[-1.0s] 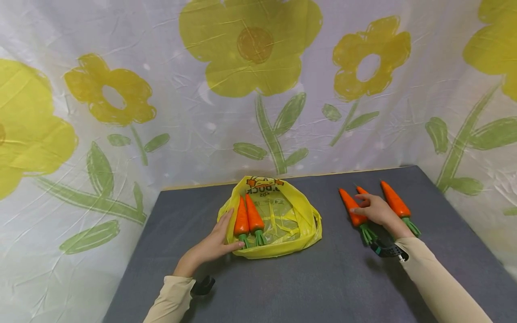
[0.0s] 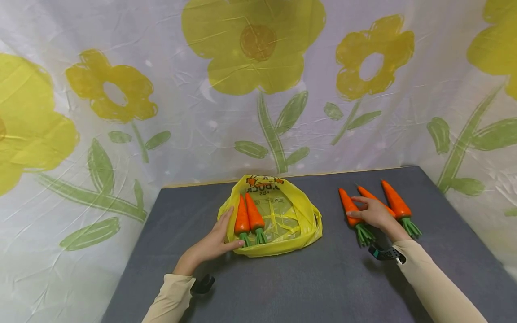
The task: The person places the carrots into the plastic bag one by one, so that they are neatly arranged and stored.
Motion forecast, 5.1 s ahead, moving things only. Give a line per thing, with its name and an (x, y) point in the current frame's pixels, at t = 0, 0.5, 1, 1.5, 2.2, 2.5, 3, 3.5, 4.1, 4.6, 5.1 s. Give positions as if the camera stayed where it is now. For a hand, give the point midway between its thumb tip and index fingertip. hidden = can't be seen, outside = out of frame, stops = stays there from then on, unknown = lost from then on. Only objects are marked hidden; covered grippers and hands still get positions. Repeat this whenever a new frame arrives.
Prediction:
orange toy carrot: (352, 212) (350, 212) (349, 212) (348, 211) (333, 204) (324, 202) (311, 200) (297, 204) (283, 208) (274, 207) (269, 210)
right hand: (344, 205) (343, 205) (343, 206) (341, 205) (327, 198) (318, 196) (305, 194) (290, 198) (277, 202) (268, 201) (262, 205)

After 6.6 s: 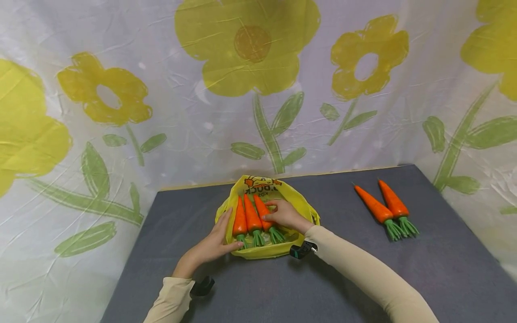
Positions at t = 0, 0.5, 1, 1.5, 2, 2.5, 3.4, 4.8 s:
orange toy carrot: (376, 207) (376, 207) (376, 207) (376, 207) (376, 207) (376, 207) (377, 207) (365, 208)
right hand: (259, 210) (262, 206) (269, 201) (288, 197) (321, 190) (346, 185) (367, 189) (361, 197)

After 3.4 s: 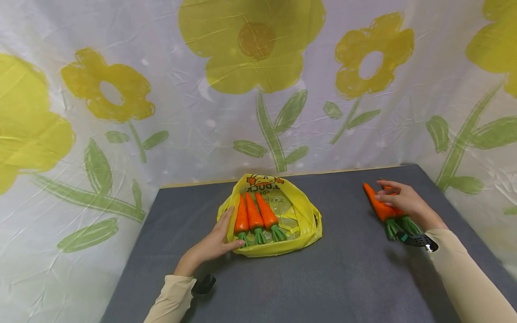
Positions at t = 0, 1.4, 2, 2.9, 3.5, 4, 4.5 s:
orange toy carrot: (380, 206) (367, 207) (366, 207) (362, 205) (347, 199) (328, 199) (314, 202)
right hand: (369, 189) (363, 197) (360, 201) (355, 200) (341, 193) (322, 192) (307, 196)

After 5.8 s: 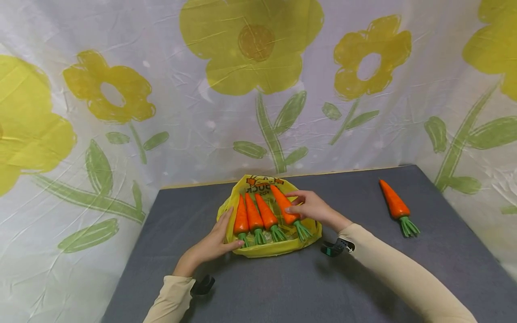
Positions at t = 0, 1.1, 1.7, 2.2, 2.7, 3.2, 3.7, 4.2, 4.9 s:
right hand: (280, 202) (274, 201) (273, 205) (272, 206) (272, 206) (280, 202) (301, 199) (332, 189) (373, 179)

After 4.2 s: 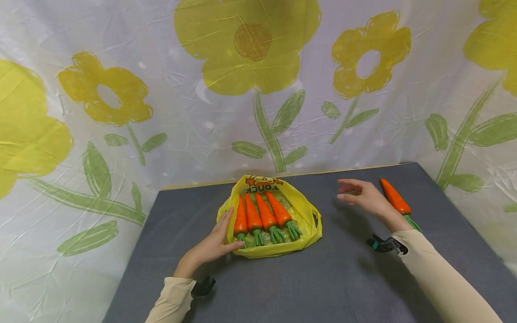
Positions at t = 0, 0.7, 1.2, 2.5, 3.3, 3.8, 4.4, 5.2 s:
orange toy carrot: (396, 200) (396, 200) (396, 200) (394, 200) (384, 200) (366, 200) (335, 211) (308, 217)
right hand: (332, 188) (374, 178) (386, 187) (389, 196) (379, 196) (360, 195) (329, 206) (303, 213)

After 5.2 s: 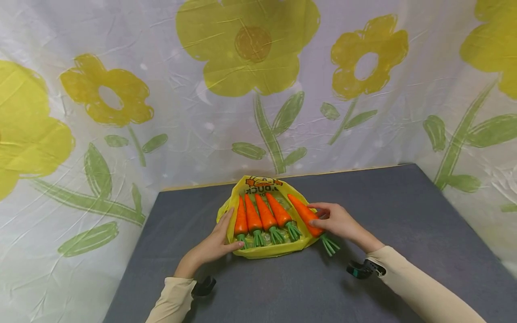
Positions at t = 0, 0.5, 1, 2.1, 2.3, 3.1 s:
orange toy carrot: (308, 217) (299, 211) (292, 207) stops
right hand: (303, 213) (294, 207) (286, 201) (283, 200) (284, 200) (285, 204)

